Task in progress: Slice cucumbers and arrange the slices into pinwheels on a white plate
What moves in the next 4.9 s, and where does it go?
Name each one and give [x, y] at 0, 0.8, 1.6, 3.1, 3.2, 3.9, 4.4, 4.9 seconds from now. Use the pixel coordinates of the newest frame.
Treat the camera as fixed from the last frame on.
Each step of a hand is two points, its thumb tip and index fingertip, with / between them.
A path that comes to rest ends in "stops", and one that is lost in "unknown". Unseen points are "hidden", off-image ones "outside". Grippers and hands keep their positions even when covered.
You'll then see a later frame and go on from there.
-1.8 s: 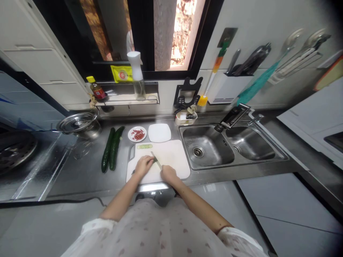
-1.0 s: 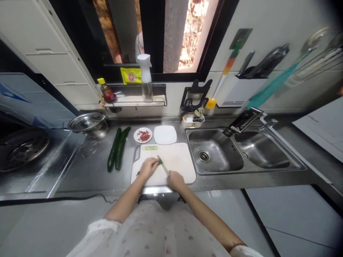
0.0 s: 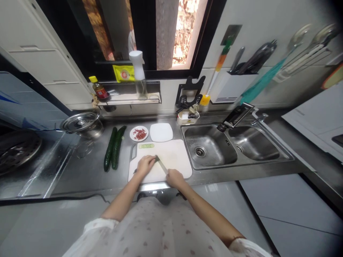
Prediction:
kitchen knife with black handle: [163, 167] [170, 164] [172, 164] [174, 164] [174, 164] [170, 165] stops
short cut cucumber piece: [145, 165] hidden hidden [150, 163] [150, 163] [148, 164] [143, 156] [127, 154]
thin cucumber slice: hidden [160, 159] [161, 156] [155, 145] [155, 145] hidden hidden hidden
left hand: [154, 160]/[157, 158] [155, 153]/[156, 152] [160, 156]/[159, 156] [154, 145]/[153, 147] [154, 145]/[153, 146] [152, 167]/[153, 159] [144, 160]/[142, 153] [130, 154]/[126, 150]
right hand: [169, 174]/[168, 175] [179, 166]/[176, 161] [181, 166]/[178, 161] [182, 168]/[179, 162] [182, 168]/[179, 162] [180, 169]/[176, 163] stops

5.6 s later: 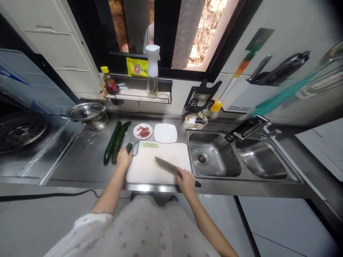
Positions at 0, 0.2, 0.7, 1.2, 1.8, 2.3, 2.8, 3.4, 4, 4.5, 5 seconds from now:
kitchen knife with black handle: [171, 168] [172, 167] [175, 167] [177, 169] [171, 166] [165, 169] [164, 169] [164, 167] [162, 165] stops
thin cucumber slice: hidden hidden hidden [157, 146] [151, 158] stops
left hand: [131, 151]/[127, 147] [132, 151]/[127, 144] [155, 147]/[156, 145] [156, 146]/[157, 146] [149, 157]/[149, 157] [147, 157]/[146, 156] stops
right hand: [179, 174]/[177, 167] [180, 174]/[178, 167] [183, 173]/[181, 168] [185, 176]/[182, 169] [176, 172]/[176, 174] [171, 174]/[171, 176] [170, 175]/[170, 176] [174, 173]/[171, 174] [170, 169]/[168, 171] [171, 171]/[170, 172] [169, 169]/[167, 171]

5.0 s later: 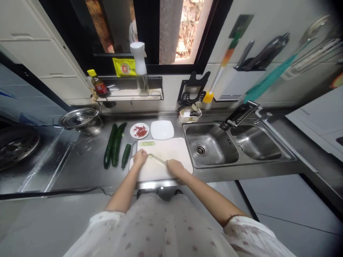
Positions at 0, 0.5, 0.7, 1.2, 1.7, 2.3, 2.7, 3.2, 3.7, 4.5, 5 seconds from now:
kitchen knife with black handle: [161, 161] [162, 162] [161, 161] [161, 159] [167, 163] [172, 160] stops
thin cucumber slice: [150, 156] [150, 156] [150, 157] [150, 156] [150, 156] [151, 156] [152, 156] [147, 151] [143, 149] hidden hidden
left hand: [147, 154]/[146, 154] [147, 155]/[146, 154] [147, 155]/[146, 154] [147, 155]/[146, 154] [147, 155]/[146, 154] [148, 156]/[149, 154] [150, 155]/[149, 156] [145, 151]/[146, 150] [139, 148]/[141, 148] [150, 145]/[151, 141] [151, 144]/[153, 142]
right hand: [170, 164]/[168, 166] [171, 165]/[169, 167] [170, 165]/[168, 166] [170, 162]/[168, 164] [176, 168]/[174, 169] [176, 166]/[176, 168] stops

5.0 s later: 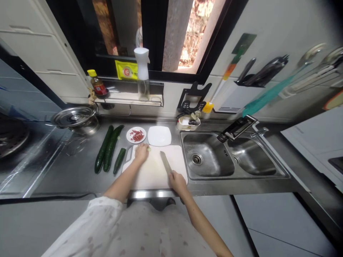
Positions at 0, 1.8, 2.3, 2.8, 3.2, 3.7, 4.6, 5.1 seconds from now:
kitchen knife with black handle: [167, 166] [158, 174] [159, 174] [158, 173] [156, 172] [157, 172] [156, 172] [159, 175]
thin cucumber slice: [148, 150] [147, 164] stops
left hand: [147, 150]/[149, 148] [143, 162]/[142, 161] stops
right hand: [170, 173]/[171, 175] [164, 181]/[165, 182] [166, 181]/[165, 181] [167, 181]/[165, 181] [165, 180]/[163, 180] [166, 180]/[163, 180] [165, 180]/[162, 180] [168, 184]/[165, 183]

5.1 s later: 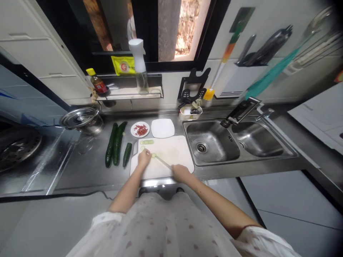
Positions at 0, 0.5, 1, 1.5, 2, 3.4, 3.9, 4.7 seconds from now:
kitchen knife with black handle: [166, 164] [163, 160] [163, 160] [168, 164] [172, 156] [172, 153] stops
thin cucumber slice: [153, 156] [153, 156] [153, 156] [154, 156] [154, 155] [143, 149] [143, 149] hidden
left hand: [150, 154]/[149, 154] [150, 154]/[149, 154] [150, 154]/[149, 154] [150, 154]/[149, 154] [152, 155]/[152, 152] [139, 150]/[141, 150] [140, 150]/[141, 150] [152, 142]/[152, 141]
right hand: [175, 171]/[173, 171] [173, 167]/[170, 168] [173, 165]/[170, 166] [178, 170]/[175, 170] [176, 162]/[176, 164] stops

